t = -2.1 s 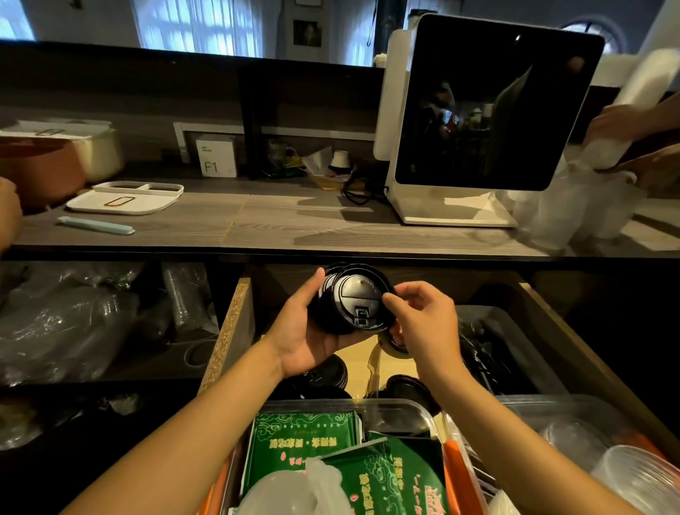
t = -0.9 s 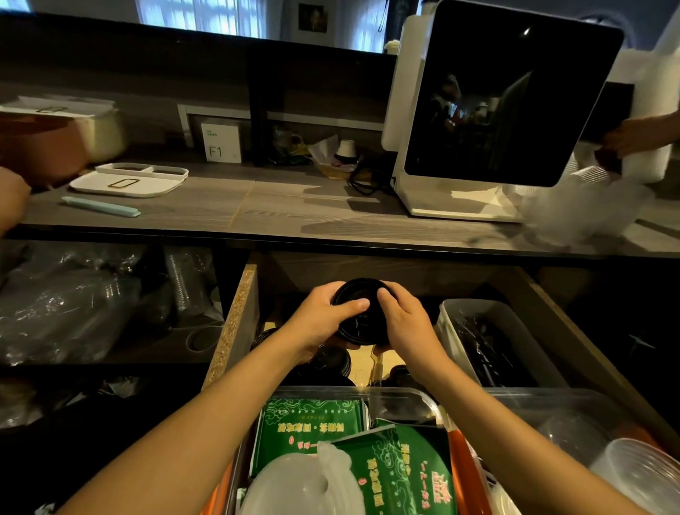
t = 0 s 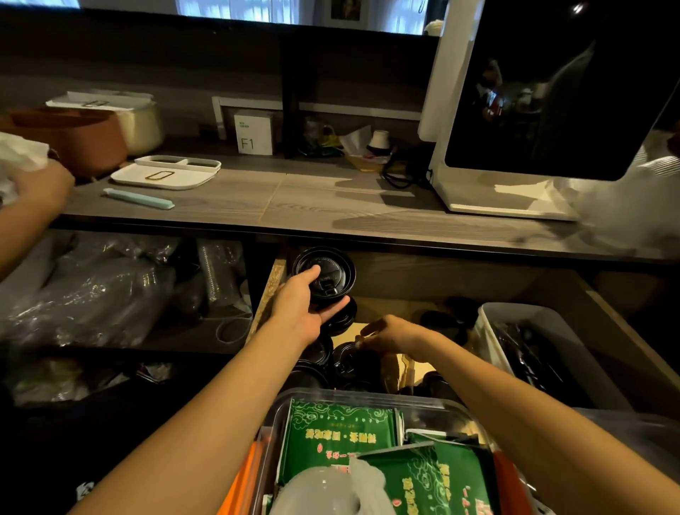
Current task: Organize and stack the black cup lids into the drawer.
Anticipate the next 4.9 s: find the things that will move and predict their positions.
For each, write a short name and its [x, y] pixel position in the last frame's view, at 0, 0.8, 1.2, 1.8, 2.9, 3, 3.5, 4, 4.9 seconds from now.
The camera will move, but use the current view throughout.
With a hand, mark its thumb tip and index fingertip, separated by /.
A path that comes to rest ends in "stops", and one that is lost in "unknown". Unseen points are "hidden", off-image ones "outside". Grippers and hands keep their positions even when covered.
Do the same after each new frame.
stack of black cup lids: [324, 274] [329, 275] [358, 301] [367, 308] [394, 310] [394, 314] [389, 317] [382, 312] [381, 316]
black cup lid: [355, 364] [357, 354] [419, 279] [377, 306] hidden hidden hidden hidden hidden
black cup lid: [441, 387] [441, 387] [441, 387] [441, 387] [441, 387] [441, 387] [441, 387] [450, 396] [418, 304]
left hand: [326, 269]/[320, 270] [331, 270]/[326, 269] [352, 291]/[357, 282] [360, 272]/[378, 291] [396, 303]/[397, 305] [394, 307]/[398, 309] [393, 312]/[394, 316] [385, 307]/[389, 310] [380, 279]/[392, 292]
right hand: [356, 346]/[360, 338] [359, 348]/[359, 344] [417, 272]/[422, 268] [379, 315]/[373, 292] [407, 288]/[397, 297] [415, 280]/[405, 306] [445, 340]/[448, 346] [442, 388]/[423, 366] [418, 276]/[411, 273]

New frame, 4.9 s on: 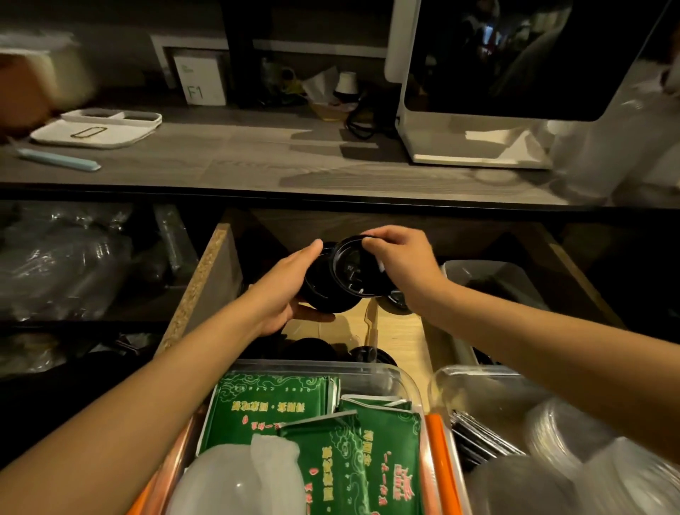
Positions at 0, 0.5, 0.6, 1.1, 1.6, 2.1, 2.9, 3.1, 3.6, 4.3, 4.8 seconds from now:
stack of black cup lids: [327, 280] [325, 278] [295, 259] [272, 242] [277, 259] [289, 276] [172, 245] [181, 243] [183, 241] [222, 283] [270, 341]
black cup lid: [362, 267] [330, 274] hidden hidden hidden hidden hidden hidden hidden hidden hidden
black cup lid: [310, 351] [310, 351] [310, 351] [311, 351] [354, 237] [308, 263] hidden hidden hidden hidden hidden
black cup lid: hidden hidden hidden [286, 284] hidden hidden [273, 273] [279, 275] [290, 270] [276, 239] [292, 301]
left hand: [323, 241]/[339, 255] [324, 263]/[331, 255] [296, 247]/[298, 234] [276, 235]/[271, 217] [280, 240]/[285, 232] [300, 235]/[313, 242] [204, 222]/[204, 214] [208, 222]/[211, 216] [208, 220]/[210, 220] [213, 195]/[239, 223] [292, 258]/[297, 255]
right hand: [365, 237]/[358, 233] [348, 231]/[326, 242] [348, 247]/[333, 259] [316, 341]/[314, 337] [357, 211]/[347, 200] [309, 235]/[301, 229] [286, 250]/[291, 252] [289, 265]/[316, 263] [304, 270]/[316, 262] [304, 208]/[287, 209] [322, 245]/[305, 240]

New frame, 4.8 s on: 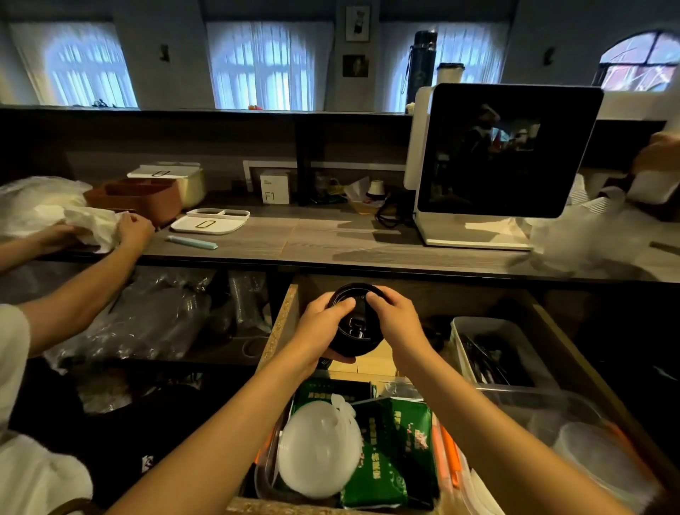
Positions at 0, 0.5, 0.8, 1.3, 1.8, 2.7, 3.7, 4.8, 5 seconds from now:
stack of black cup lids: [356, 321] [361, 305] [360, 315] [353, 322] stops
stack of black cup lids: hidden hidden hidden hidden [314, 353] [318, 306] [283, 314] [359, 320] [360, 325]
black cup lid: [306, 374] [306, 374] [306, 374] [306, 374] [306, 374] [306, 374] [310, 361] [368, 310] [365, 317]
left hand: [353, 297]/[355, 296] [350, 292]/[352, 299] [350, 308]/[349, 314] [343, 291]/[337, 301] [286, 278]/[299, 283] [303, 298]/[300, 288] [274, 305]/[274, 287] [349, 288]/[358, 287] [346, 296]/[356, 294]
right hand: [369, 292]/[359, 289] [362, 288]/[365, 305] [366, 306]/[371, 314] [365, 297]/[372, 299] [309, 333]/[320, 325] [327, 294]/[324, 285] [320, 350]/[316, 348] [388, 307]/[384, 296] [383, 311]/[378, 305]

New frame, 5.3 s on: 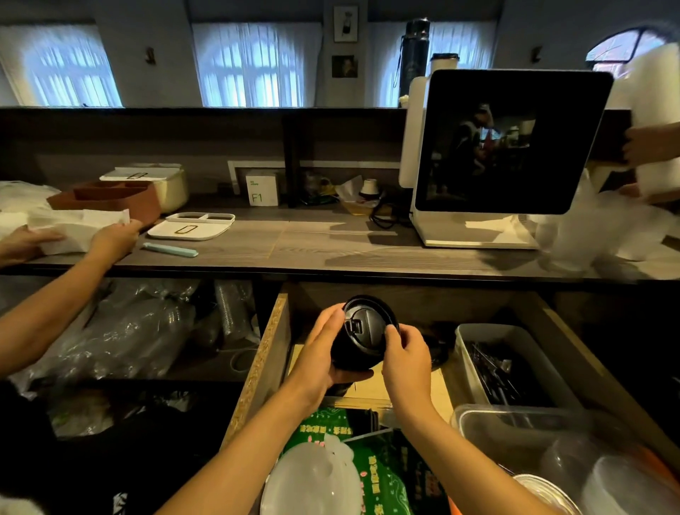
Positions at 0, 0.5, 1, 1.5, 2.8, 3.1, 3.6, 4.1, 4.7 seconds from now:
stack of black cup lids: [361, 336] [350, 331] [353, 334] [358, 339] [284, 322] [287, 323] [281, 324] [280, 324] [323, 350]
black cup lid: [365, 328] [350, 327] hidden hidden hidden hidden hidden hidden hidden
black cup lid: hidden hidden hidden hidden [326, 377] [326, 377] [322, 377] [333, 339] [343, 327]
left hand: [345, 311]/[352, 304] [149, 253]/[147, 246] [342, 320]/[343, 291] [355, 330]/[352, 313] [280, 314]/[261, 289] [282, 316]/[274, 295] [277, 315]/[267, 298] [276, 317]/[265, 298] [306, 313]/[316, 312]
right hand: [392, 324]/[383, 325] [369, 323]/[371, 319] [362, 319]/[360, 300] [380, 311]/[367, 302] [344, 371]/[358, 382] [348, 381]/[350, 392] [341, 372]/[348, 391] [352, 347]/[355, 352] [365, 333]/[367, 344]

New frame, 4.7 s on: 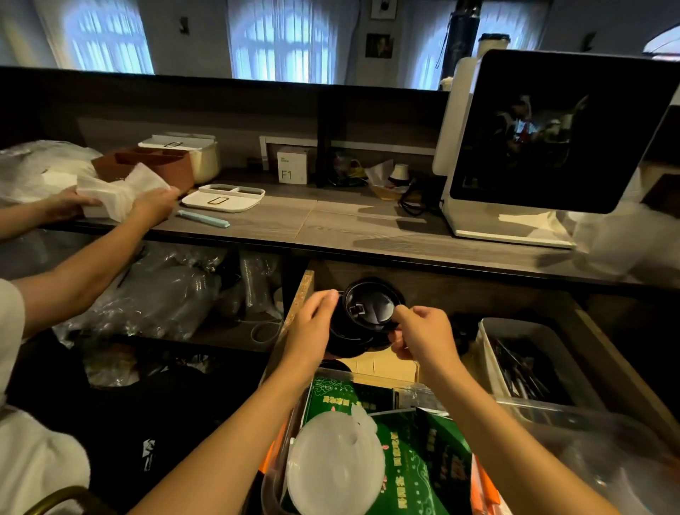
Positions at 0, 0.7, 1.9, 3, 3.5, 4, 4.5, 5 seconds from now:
stack of black cup lids: [351, 327] [368, 332] [295, 297] [337, 317] [360, 328] [373, 327] [368, 327] [377, 327]
black cup lid: [373, 306] [368, 331] hidden hidden hidden hidden hidden hidden
black cup lid: hidden hidden [322, 371] [403, 305] [382, 319] [375, 325] [368, 325] hidden
left hand: [337, 289]/[347, 290] [361, 314]/[370, 295] [290, 286]/[281, 272] [338, 301]/[331, 288] [355, 300]/[357, 297] [340, 298]/[356, 297] [363, 316]/[353, 296] [366, 309]/[357, 297]
right hand: [393, 315]/[395, 325] [387, 305]/[368, 305] [335, 368]/[332, 366] [419, 297]/[410, 297] [398, 315]/[394, 306] [394, 318]/[393, 337] [385, 323]/[392, 343] [392, 304]/[376, 306]

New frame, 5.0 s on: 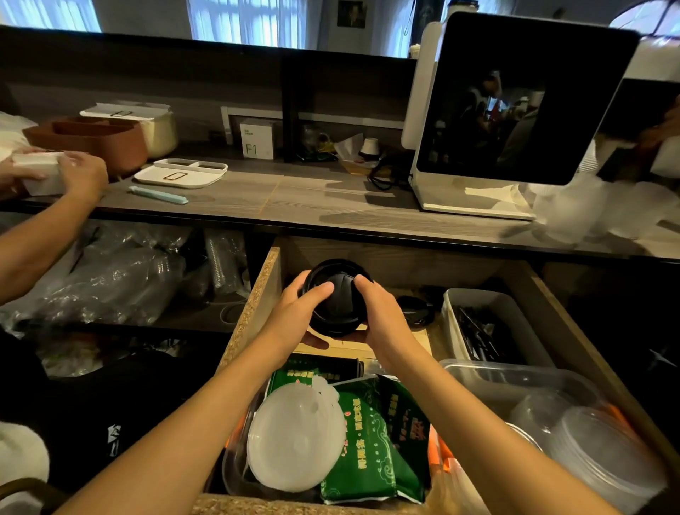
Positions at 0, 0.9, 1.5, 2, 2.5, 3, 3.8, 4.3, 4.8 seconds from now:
stack of black cup lids: [338, 298] [320, 322] [332, 327] stops
small black cup lid: [414, 312] [414, 312] [414, 312] [414, 312] [414, 312] [408, 313] [374, 264] [360, 287] [357, 291]
black cup lid: hidden hidden hidden hidden [395, 366] [395, 366] [395, 366] [395, 359] [407, 303]
left hand: [330, 282]/[322, 271] [314, 311]/[305, 313] [349, 260]/[343, 274] [318, 273]/[308, 290] [388, 248]/[389, 269] [384, 264]/[382, 285] [370, 235]/[385, 246] [352, 253]/[380, 274] [350, 267]/[370, 269]
right hand: [355, 276]/[340, 278] [327, 311]/[332, 326] [397, 272]/[394, 287] [346, 290]/[343, 314] [426, 271]/[425, 289] [408, 327]/[409, 320] [396, 277]/[387, 272] [400, 358]/[401, 355] [415, 282]/[416, 285]

